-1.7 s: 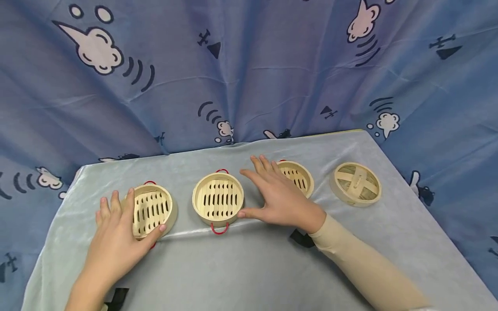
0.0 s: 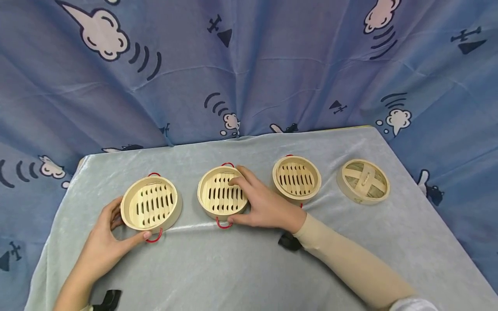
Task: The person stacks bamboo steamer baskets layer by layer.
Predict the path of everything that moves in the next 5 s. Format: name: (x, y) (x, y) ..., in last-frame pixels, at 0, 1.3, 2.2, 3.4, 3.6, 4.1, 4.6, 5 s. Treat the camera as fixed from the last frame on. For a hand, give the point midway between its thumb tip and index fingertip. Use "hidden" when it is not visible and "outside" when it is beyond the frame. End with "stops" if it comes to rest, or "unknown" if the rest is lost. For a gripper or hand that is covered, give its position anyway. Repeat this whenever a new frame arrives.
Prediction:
bamboo steamer basket with red handles: (223, 194) (215, 194) (182, 188) (145, 196) stops
right hand: (238, 202) (229, 201) (196, 194) (161, 202) (158, 203) (159, 205) (165, 195) (205, 174)

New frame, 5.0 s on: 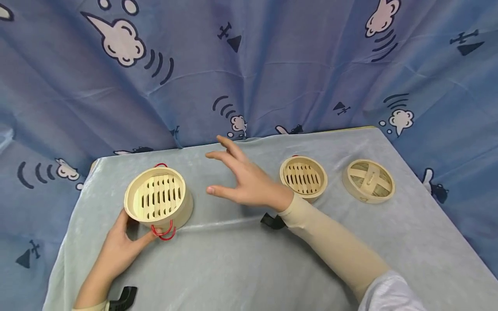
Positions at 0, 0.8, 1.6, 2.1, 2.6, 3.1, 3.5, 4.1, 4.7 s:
bamboo steamer basket with red handles: (303, 178) (303, 178) (303, 179) (303, 178) (303, 179) (302, 176) (300, 170) (284, 166) (262, 163)
right hand: (216, 172) (296, 166) (315, 173) (315, 179) (316, 180) (315, 179) (313, 173) (297, 170) (276, 167)

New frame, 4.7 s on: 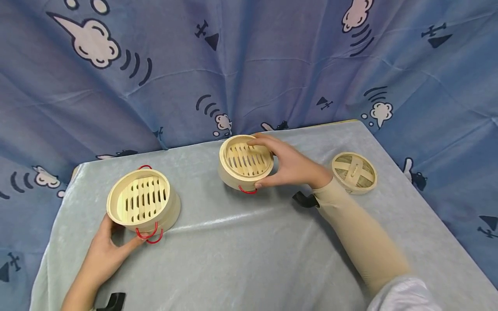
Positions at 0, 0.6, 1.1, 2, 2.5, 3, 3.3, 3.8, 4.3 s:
bamboo steamer basket with red handles: (246, 161) (210, 163) (177, 171) (136, 186) (130, 188) stops
right hand: (260, 164) (225, 167) (192, 173) (150, 188) (142, 190) (141, 189) (142, 190) (141, 190) (150, 169)

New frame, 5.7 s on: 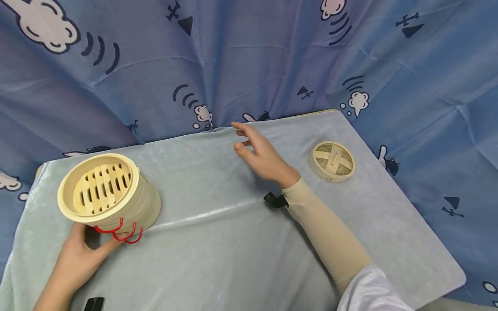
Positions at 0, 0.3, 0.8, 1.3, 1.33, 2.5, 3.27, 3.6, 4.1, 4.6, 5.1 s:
woven bamboo steamer lid: (333, 161) (333, 161) (333, 161) (333, 161) (333, 161) (331, 162) (326, 162) (313, 160) (290, 161) (257, 158) (225, 153)
right hand: (242, 134) (262, 131) (294, 133) (319, 139) (320, 140) (333, 161) (332, 161) (323, 159) (301, 161) (270, 157) (238, 154)

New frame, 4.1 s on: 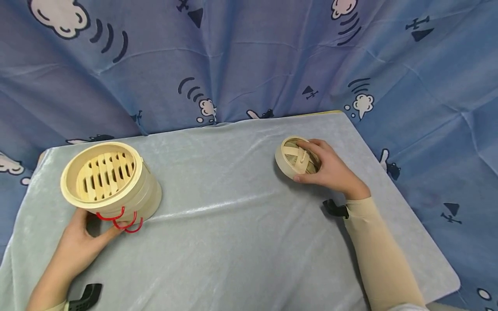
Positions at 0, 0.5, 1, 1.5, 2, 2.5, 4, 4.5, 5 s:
woven bamboo steamer lid: (298, 158) (267, 153) (235, 146) (215, 139) (184, 139) (147, 153) (90, 167) stops
right hand: (304, 160) (274, 155) (242, 150) (219, 143) (191, 145) (156, 160) (99, 177) (96, 181) (96, 180)

